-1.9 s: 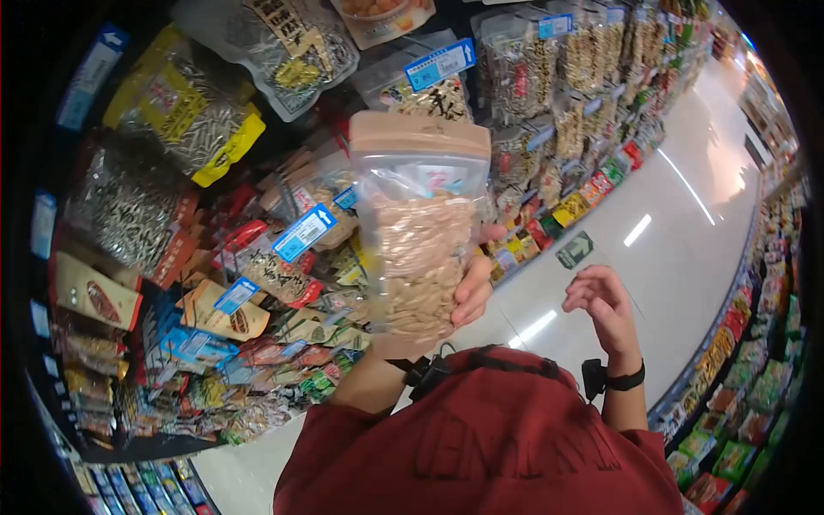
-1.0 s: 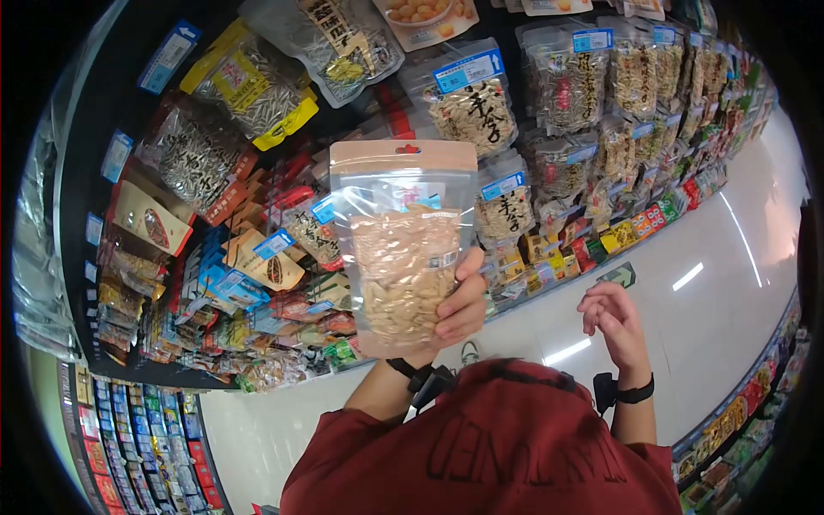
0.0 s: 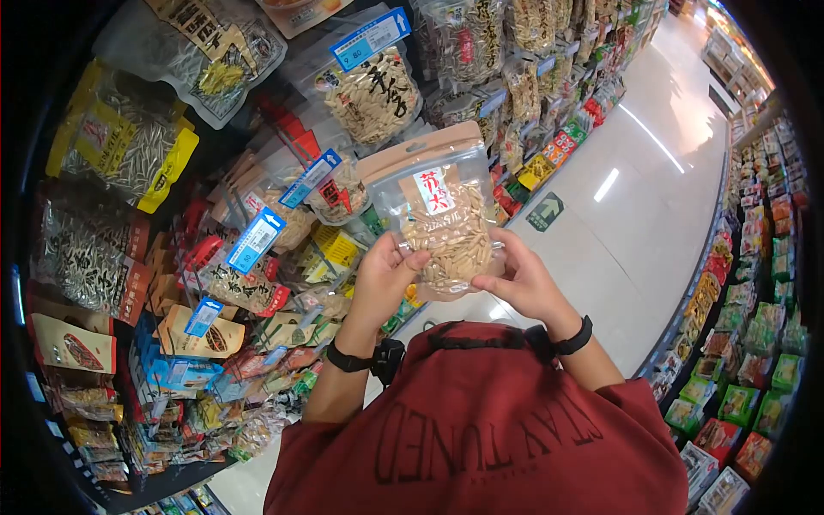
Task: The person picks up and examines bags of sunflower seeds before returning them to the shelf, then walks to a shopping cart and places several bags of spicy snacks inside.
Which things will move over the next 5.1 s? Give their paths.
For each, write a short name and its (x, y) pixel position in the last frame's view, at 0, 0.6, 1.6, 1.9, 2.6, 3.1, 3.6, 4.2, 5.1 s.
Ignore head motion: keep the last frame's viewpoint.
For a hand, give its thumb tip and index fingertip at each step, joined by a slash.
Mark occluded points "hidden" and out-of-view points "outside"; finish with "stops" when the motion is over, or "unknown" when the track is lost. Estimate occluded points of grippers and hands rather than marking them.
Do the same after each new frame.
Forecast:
clear seed bag with tan top: (439, 215) (439, 218) (429, 284) (443, 289) (425, 280) (341, 297) (307, 255) (302, 252) (281, 220)
left hand: (424, 252)/(423, 232) (422, 253)/(420, 224) (459, 267)/(521, 266) (479, 275)/(538, 274) (409, 303)/(400, 305) (321, 319)/(306, 302) (282, 272)/(268, 255) (255, 258)/(270, 254) (275, 249)/(284, 244)
right hand: (477, 281)/(480, 233) (477, 287)/(478, 236) (591, 328)/(568, 305) (602, 329)/(583, 308) (467, 321)/(455, 281) (375, 320)/(361, 293) (332, 280)/(320, 250) (323, 277)/(321, 231) (341, 196)/(358, 170)

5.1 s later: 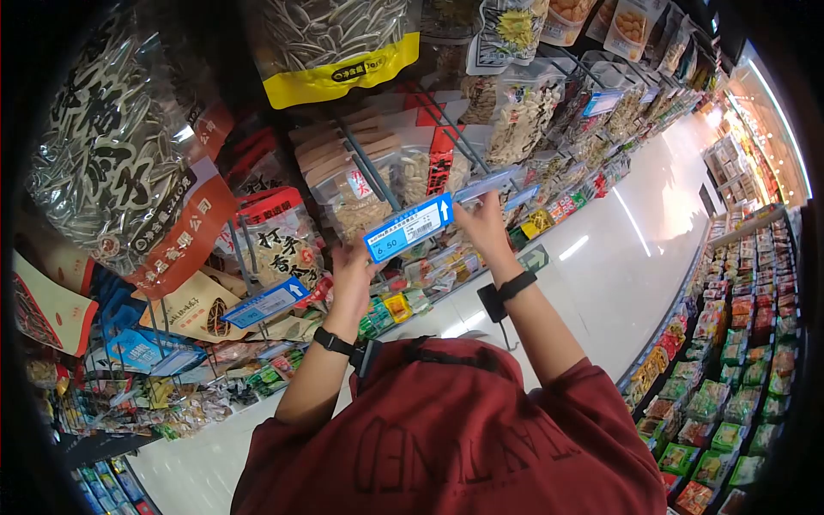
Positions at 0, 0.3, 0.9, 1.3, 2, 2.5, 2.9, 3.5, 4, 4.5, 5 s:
clear seed bag with red stripe: (439, 165) (437, 165) (503, 236) (546, 267) (629, 297) (636, 307) (630, 296) (549, 267) (489, 219) (477, 208) (448, 159)
left hand: (360, 234)/(360, 230) (342, 232)/(378, 237) (404, 247)/(424, 250) (526, 280)/(525, 269) (613, 318)/(596, 292) (623, 331)/(607, 304) (612, 316)/(591, 289) (539, 281)/(521, 263) (482, 237)/(470, 212) (469, 226)/(466, 210) (422, 298)/(419, 291)
right hand: (449, 204)/(472, 184) (437, 202)/(452, 187) (521, 258)/(517, 227) (559, 280)/(548, 255) (628, 314)/(603, 290) (635, 322)/(606, 298) (628, 314)/(602, 291) (563, 276)/(567, 238) (501, 240)/(521, 194) (495, 233)/(516, 189) (464, 190)/(485, 153)

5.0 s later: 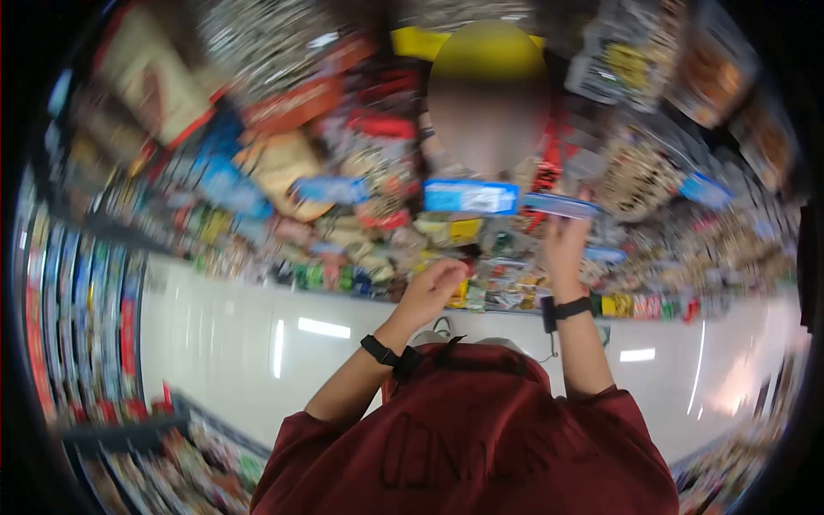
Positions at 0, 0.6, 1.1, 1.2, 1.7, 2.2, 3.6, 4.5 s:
left hand: (461, 275)/(464, 270) (383, 490)/(385, 493) (311, 473)/(317, 472) (280, 458)/(285, 457) (227, 450)/(231, 448) (198, 436)/(200, 434) (128, 389)/(132, 389) (115, 390)/(118, 391)
right hand: (554, 211)/(588, 188) (353, 347)/(336, 332) (376, 352)/(378, 348) (349, 361)/(356, 358) (222, 331)/(224, 328) (164, 338)/(166, 339) (115, 338)/(117, 336) (105, 382)/(106, 385)

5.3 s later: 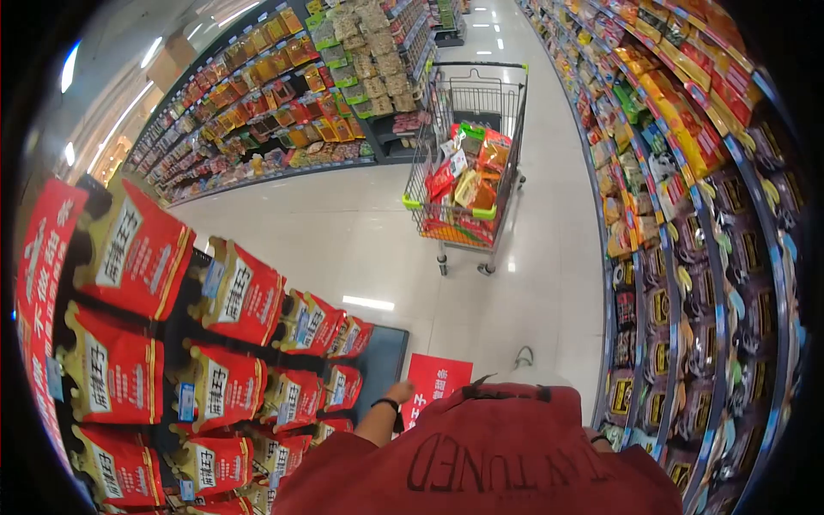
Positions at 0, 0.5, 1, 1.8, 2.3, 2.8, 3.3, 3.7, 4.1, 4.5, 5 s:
shopping cart with green corners holding snacks: (469, 165) (469, 165) (479, 169) (463, 165) (460, 166) (450, 151) (433, 149) (399, 147) (370, 143) (349, 147) (340, 150)
left hand: (414, 389)/(412, 387) (435, 359)/(438, 356) (421, 199)/(410, 208) (452, 176)/(445, 180) (433, 166)/(422, 174) (397, 135)/(388, 146) (370, 132)/(358, 143) (348, 141)/(341, 152) (332, 146)/(325, 156) (340, 134)/(328, 137) (323, 138)/(320, 141)
right hand: (572, 439)/(574, 431) (566, 238)/(559, 234) (507, 154)/(515, 162) (501, 110)/(501, 105) (500, 125)/(506, 125) (482, 114)/(488, 116) (480, 97)/(487, 97) (443, 92)/(450, 91) (411, 90)/(416, 91) (387, 93)/(392, 93) (373, 95)/(377, 96)

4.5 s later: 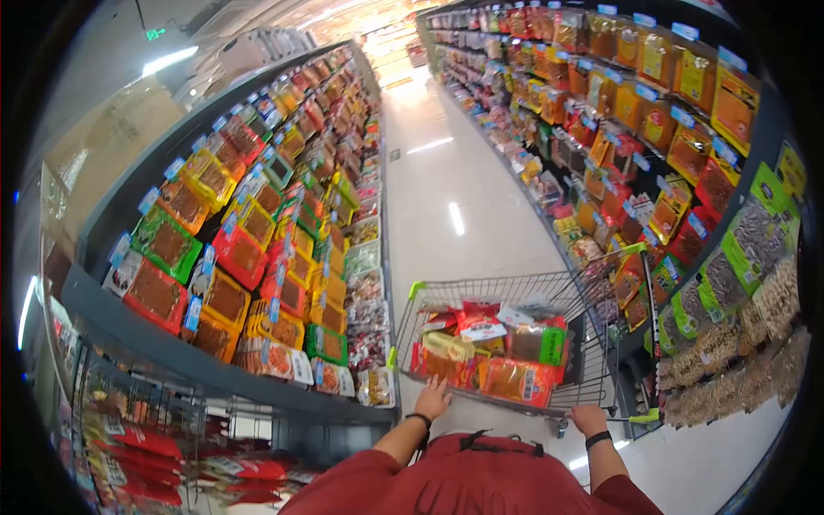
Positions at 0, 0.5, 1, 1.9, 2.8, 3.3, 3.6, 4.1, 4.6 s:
shopping cart with green corners holding snacks: (512, 348) (502, 332) (499, 321) (478, 268) (468, 212) (468, 207) (467, 200) (470, 201) (464, 197)
left hand: (450, 396)/(445, 377) (440, 371)/(439, 364) (439, 377)/(438, 359) (418, 321)/(407, 326) (470, 293)/(465, 295) (504, 261)/(502, 253) (507, 241)/(502, 233) (476, 290)/(466, 287) (480, 268)/(469, 258)
right hand: (567, 417)/(577, 416) (563, 387)/(571, 387) (563, 377)/(572, 376) (555, 291)/(560, 288) (507, 242)/(498, 231) (522, 237)/(505, 230) (525, 229)/(517, 215) (532, 217)/(527, 200) (532, 211)/(524, 197)

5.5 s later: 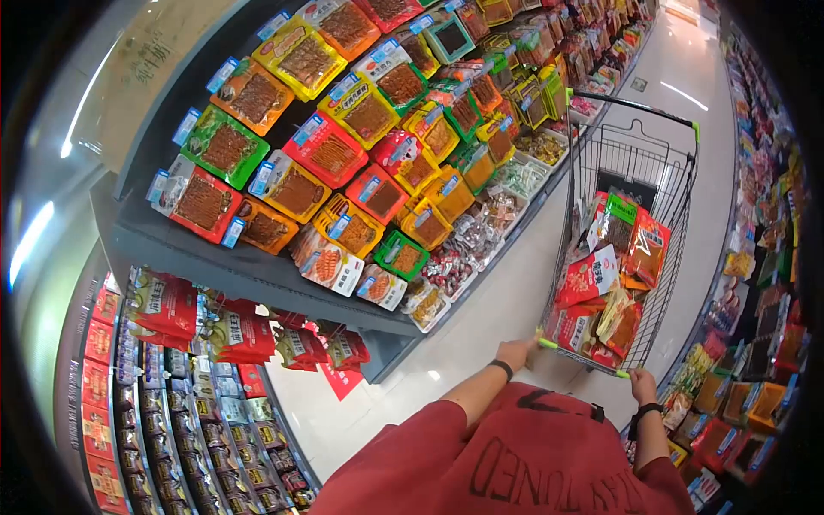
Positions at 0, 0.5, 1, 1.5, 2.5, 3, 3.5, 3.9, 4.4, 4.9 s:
shopping cart with green corners holding snacks: (615, 257) (608, 240) (615, 227) (644, 213) (629, 229) (620, 227) (609, 227) (599, 222) (607, 222) (619, 219)
left hand: (520, 354)/(542, 333) (509, 317)/(529, 295) (515, 286)/(531, 269) (566, 306)/(572, 289) (572, 314)/(574, 313) (563, 312)/(563, 309) (558, 308)/(555, 308) (542, 309)/(548, 304) (558, 346)/(563, 326) (580, 345)/(565, 323)
right hand: (632, 372)/(632, 372) (614, 360)/(612, 350) (652, 318)/(643, 303) (655, 269)/(654, 265) (563, 474)/(566, 466) (585, 466)/(589, 458) (585, 468)/(582, 469) (639, 414)/(638, 409) (674, 253)/(674, 218) (669, 247)/(676, 240)

